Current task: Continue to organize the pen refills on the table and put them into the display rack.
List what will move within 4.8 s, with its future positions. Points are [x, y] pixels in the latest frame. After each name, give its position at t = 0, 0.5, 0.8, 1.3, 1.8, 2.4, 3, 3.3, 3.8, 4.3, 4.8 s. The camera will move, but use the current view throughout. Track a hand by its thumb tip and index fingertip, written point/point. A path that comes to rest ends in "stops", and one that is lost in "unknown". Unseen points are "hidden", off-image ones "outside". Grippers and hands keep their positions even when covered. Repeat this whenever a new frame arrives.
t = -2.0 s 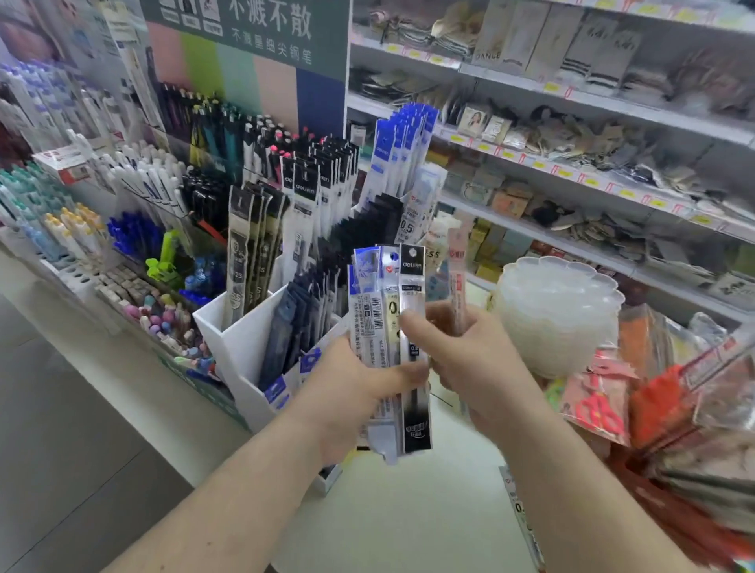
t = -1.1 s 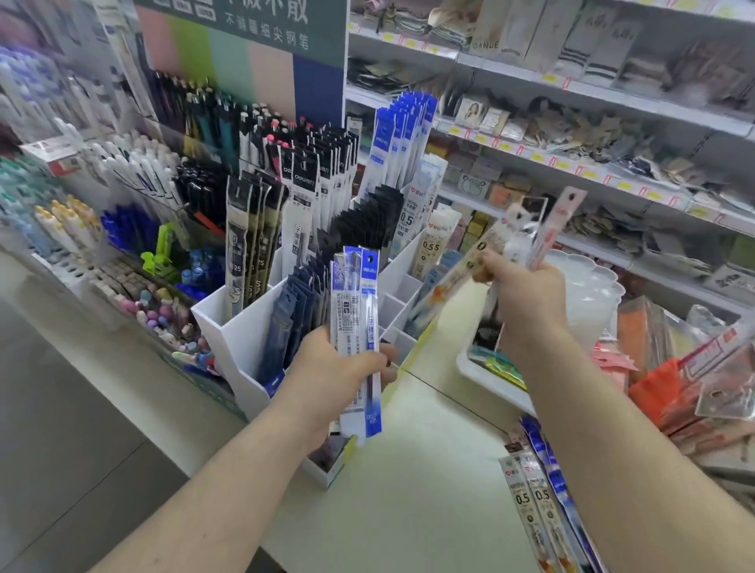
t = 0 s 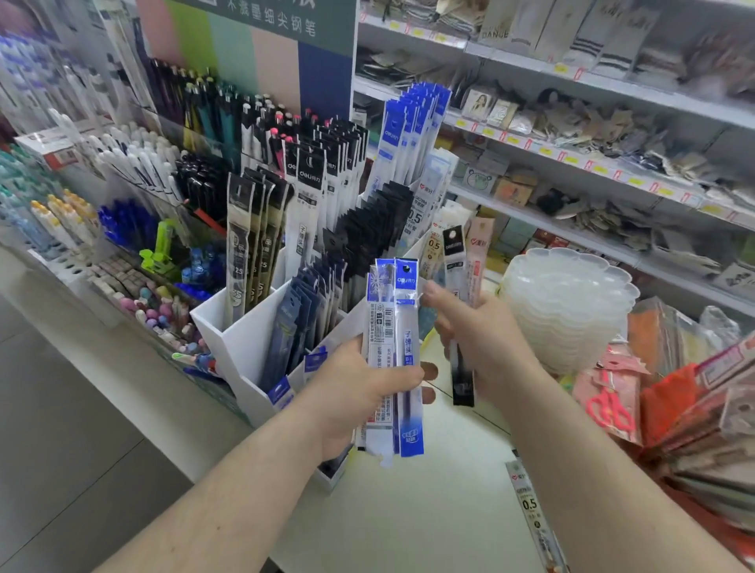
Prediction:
bundle of blue, black and white refill packs: [392, 354] [404, 371] [389, 365] [395, 368] [393, 363] [389, 354] [318, 307] [322, 308] [357, 337] [396, 377] [392, 396]
pink refill pack: [475, 272] [505, 319] [531, 320] [513, 324] [502, 321] [507, 305] [497, 63] [392, 128] [457, 162] [444, 311] [486, 323]
black and white refill pack: [458, 317] [484, 362] [498, 363] [478, 360] [468, 362] [479, 357] [466, 292] [459, 260] [449, 210] [462, 288] [475, 372]
long blue and white refill packs: [408, 357] [438, 373] [457, 375] [448, 377] [437, 379] [441, 368] [429, 104] [387, 149] [379, 154] stops
short blue-topped refill pack: hidden hidden hidden hidden hidden hidden hidden hidden hidden [389, 356] [431, 383]
left hand: [417, 374]/[417, 344] [428, 390]/[427, 368] [422, 388]/[410, 352] [432, 388]/[421, 353] [430, 380]/[419, 343] [421, 386]/[418, 348] [360, 322]/[346, 300] [364, 327]/[353, 308] [400, 351]/[395, 339] [426, 397]/[450, 361] [428, 406]/[451, 384]
right hand: [418, 290]/[417, 300] [448, 339]/[440, 336] [462, 343]/[452, 326] [447, 351]/[448, 327] [441, 352]/[435, 332] [440, 341]/[438, 337] [425, 103]/[428, 111] [362, 166]/[380, 179] [415, 197]/[428, 215] [407, 352]/[422, 367] [432, 352]/[429, 361]

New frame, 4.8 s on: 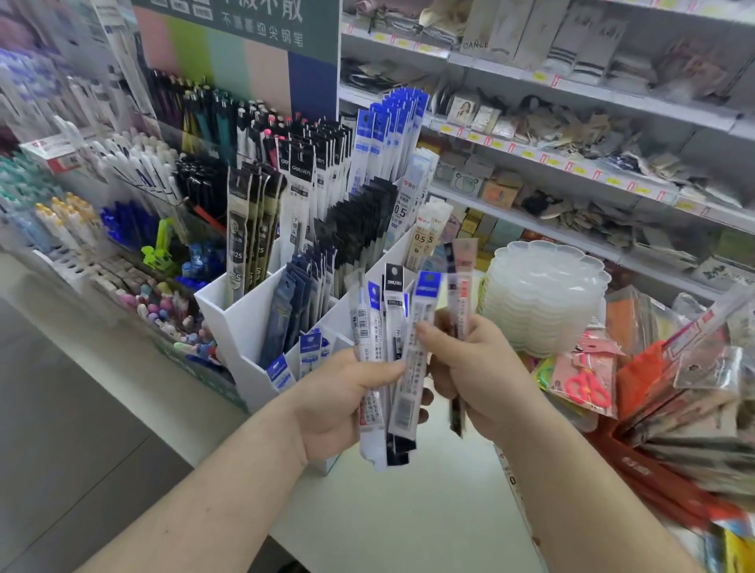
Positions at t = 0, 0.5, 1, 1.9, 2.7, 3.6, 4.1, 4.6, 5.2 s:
bundle of blue, black and white refill packs: [380, 366] [370, 371] [366, 384] [362, 396] [351, 370] [242, 333] [208, 346] [274, 367] [370, 377]
pink refill pack: [462, 298] [476, 303] [448, 314] [476, 309] [476, 324] [423, 266] [323, 354] [381, 292] [460, 309]
black and white refill pack: [454, 343] [465, 315] [437, 324] [456, 334] [456, 329] [408, 300] hidden hidden [447, 339]
short blue-topped refill pack: [415, 354] [437, 352] [424, 370] [443, 352] [431, 356] [349, 305] [292, 371] [298, 367] [305, 362]
short blue-topped refill pack: [375, 343] [356, 355] [367, 358] [390, 366] [384, 362] [339, 304] [284, 377] [285, 371] [287, 364]
pale blue 0.5 refill pack: hidden hidden hidden hidden hidden hidden hidden [268, 369] [398, 364]
left hand: [412, 373]/[433, 354] [395, 373]/[408, 350] [399, 378]/[403, 372] [407, 356]/[426, 365] [386, 365]/[382, 355] [276, 335]/[282, 333] [250, 334]/[250, 338] [309, 358]/[323, 361] [392, 373]/[420, 361]
right hand: [416, 326]/[412, 334] [407, 324]/[407, 312] [392, 348]/[390, 352] [416, 321]/[422, 332] [425, 332]/[401, 322] [360, 300]/[367, 317] [313, 371]/[341, 376] [366, 327]/[355, 326] [406, 337]/[392, 343]

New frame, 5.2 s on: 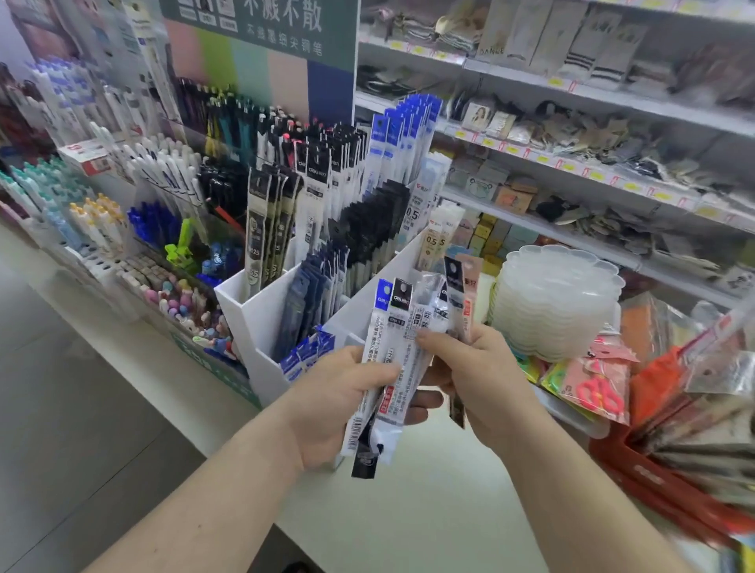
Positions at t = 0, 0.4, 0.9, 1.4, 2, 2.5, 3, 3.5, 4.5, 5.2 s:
bundle of blue, black and white refill packs: [380, 372] [376, 380] [375, 373] [402, 363] [396, 373] [393, 372] [410, 366] [460, 361] [440, 272] [415, 220]
pink refill pack: [468, 307] [495, 304] [472, 301] [488, 308] [480, 317] [483, 312] [559, 323] [547, 336] [499, 340] [479, 354]
black and white refill pack: [455, 337] [480, 315] [458, 316] [475, 314] [468, 323] [470, 320] [539, 337] [527, 342] [483, 348] [465, 336]
short blue-topped refill pack: [369, 360] [369, 368] [340, 369] [292, 346] [303, 371] [303, 370] [303, 369] [303, 369] [303, 369] hidden
pale blue 0.5 refill pack: [407, 360] [452, 350] [437, 346] [454, 349] [445, 358] [447, 355] [509, 366] [500, 376] [475, 413] [488, 455]
left hand: [401, 369]/[428, 359] [404, 365]/[427, 364] [360, 344]/[388, 362] [298, 344]/[307, 340] [315, 370]/[295, 366] [330, 351]/[331, 347] [402, 381]/[425, 380] [473, 377]/[474, 388] [460, 322]/[456, 315] [453, 275]/[433, 274]
right hand: [415, 334]/[401, 339] [436, 329]/[426, 336] [403, 334]/[416, 341] [422, 328]/[431, 337] [413, 341]/[429, 348] [413, 340]/[428, 347] [471, 346]/[472, 339] [477, 334]/[472, 344] [440, 364]/[450, 376] [443, 420]/[434, 408]

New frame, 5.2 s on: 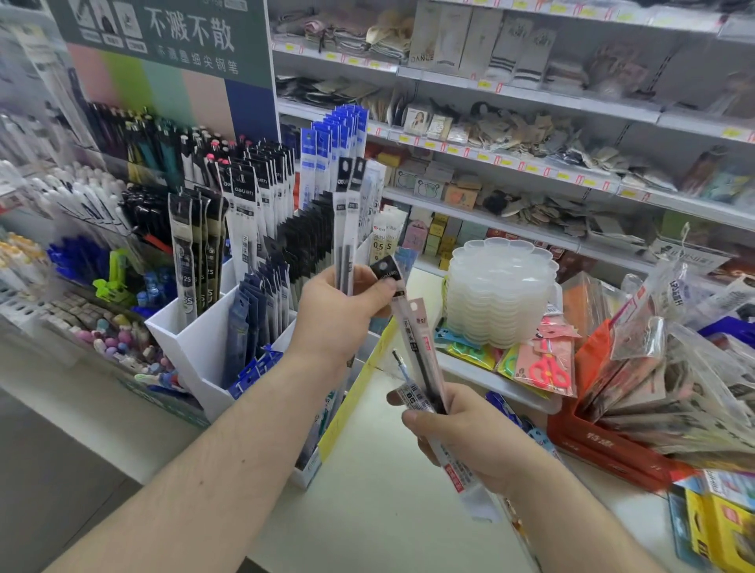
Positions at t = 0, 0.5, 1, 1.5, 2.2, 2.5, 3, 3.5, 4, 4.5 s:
bundle of blue, black and white refill packs: [347, 230] [351, 241] [402, 341] [374, 341] [324, 178] [252, 201] [234, 229] stops
pink refill pack: [428, 352] [499, 307] [467, 281] [443, 261] [396, 85] [270, 125] [250, 166] [382, 280] [455, 315] [450, 326]
black and white refill pack: [410, 337] [406, 352] [404, 341] [378, 341] [325, 181] [253, 201] [236, 231] hidden hidden hidden
pale blue 0.5 refill pack: [446, 449] [480, 366] [452, 346] [429, 328] [380, 136] [273, 165] [330, 257] [385, 345] [386, 336] [382, 309]
left hand: [392, 279]/[371, 281] [392, 290]/[376, 295] [429, 343]/[429, 368] [400, 377]/[401, 379] [245, 283]/[249, 281] [247, 305]/[251, 301] [268, 317]/[271, 312] [366, 334]/[341, 294] [386, 320]/[395, 317] [358, 301]/[365, 307]
right hand: [399, 421]/[392, 411] [449, 338]/[448, 344] [406, 329]/[415, 349] [390, 306]/[400, 322] [327, 158]/[333, 170] [245, 196]/[260, 217] [243, 226]/[285, 248] [363, 307]/[356, 326] [435, 309]/[407, 337] [424, 348]/[428, 341]

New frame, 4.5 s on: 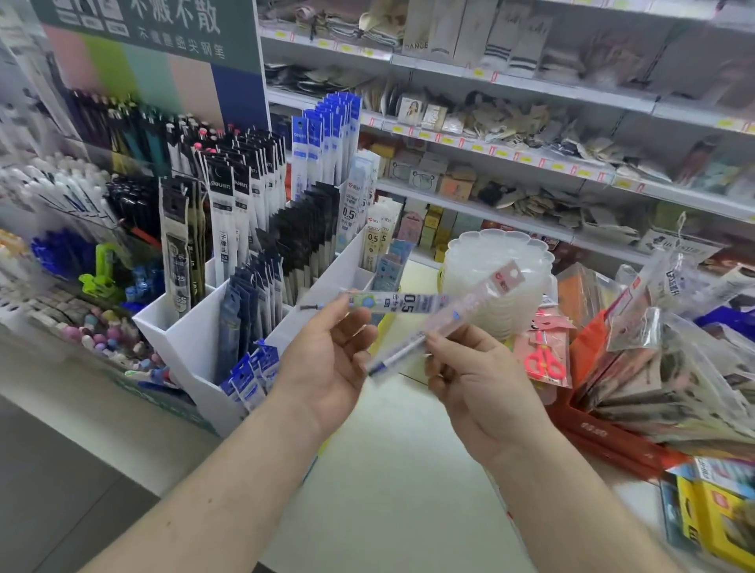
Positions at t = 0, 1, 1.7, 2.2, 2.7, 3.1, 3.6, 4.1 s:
pink refill pack: [446, 319] [459, 301] [409, 275] [384, 295] stops
pale blue 0.5 refill pack: [377, 302] [399, 294] [343, 250] [344, 248] [375, 253] [397, 188] [355, 198] [348, 201]
left hand: [352, 294]/[359, 301] [390, 344]/[394, 338] [344, 301]/[346, 292] [346, 301]/[349, 290] [365, 301]/[370, 290] [359, 295]/[345, 275] [359, 303]/[349, 281] [393, 336]/[389, 311]
right hand: [420, 341]/[424, 334] [440, 319]/[441, 316] [403, 280]/[398, 285] [382, 312]/[387, 320] [372, 255]/[373, 265] [394, 184]/[391, 211] [347, 222]/[351, 235] [376, 254]/[380, 269]

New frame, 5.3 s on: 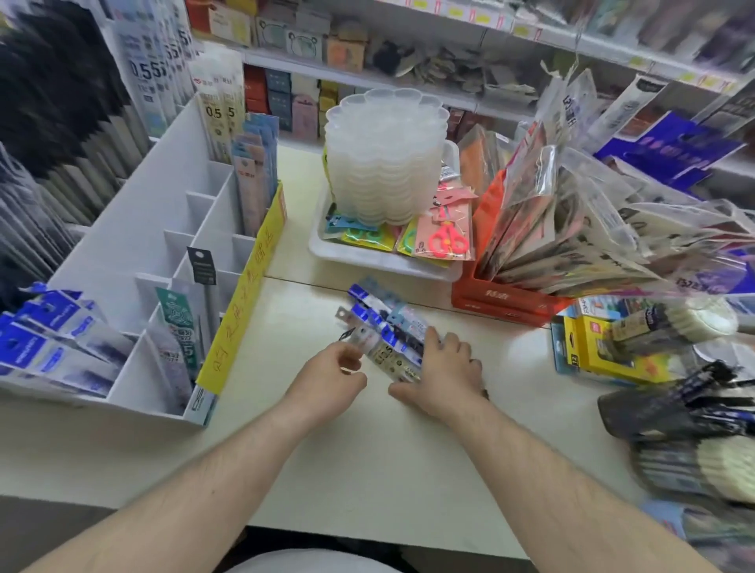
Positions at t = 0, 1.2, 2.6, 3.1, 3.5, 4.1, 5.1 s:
bundle of assorted 0.5 refill packs: [395, 337] [353, 359] [182, 250] [230, 318] [134, 325] hidden hidden
navy-topped refill pack: hidden hidden [336, 354] [392, 316] [359, 284] [223, 211] hidden
teal refill pack: hidden hidden [313, 362] [338, 290] [296, 295] hidden hidden
left hand: [360, 374]/[361, 355] [383, 340]/[368, 335] [301, 242]/[292, 235] [293, 306]/[296, 292] [286, 311]/[295, 271] [58, 386]/[50, 333] [25, 359]/[17, 307]
right hand: [388, 386]/[431, 330] [357, 377]/[349, 348] [340, 368]/[339, 369] [375, 339]/[376, 327] [332, 306]/[334, 297] [220, 220]/[222, 223] [95, 218]/[68, 230]

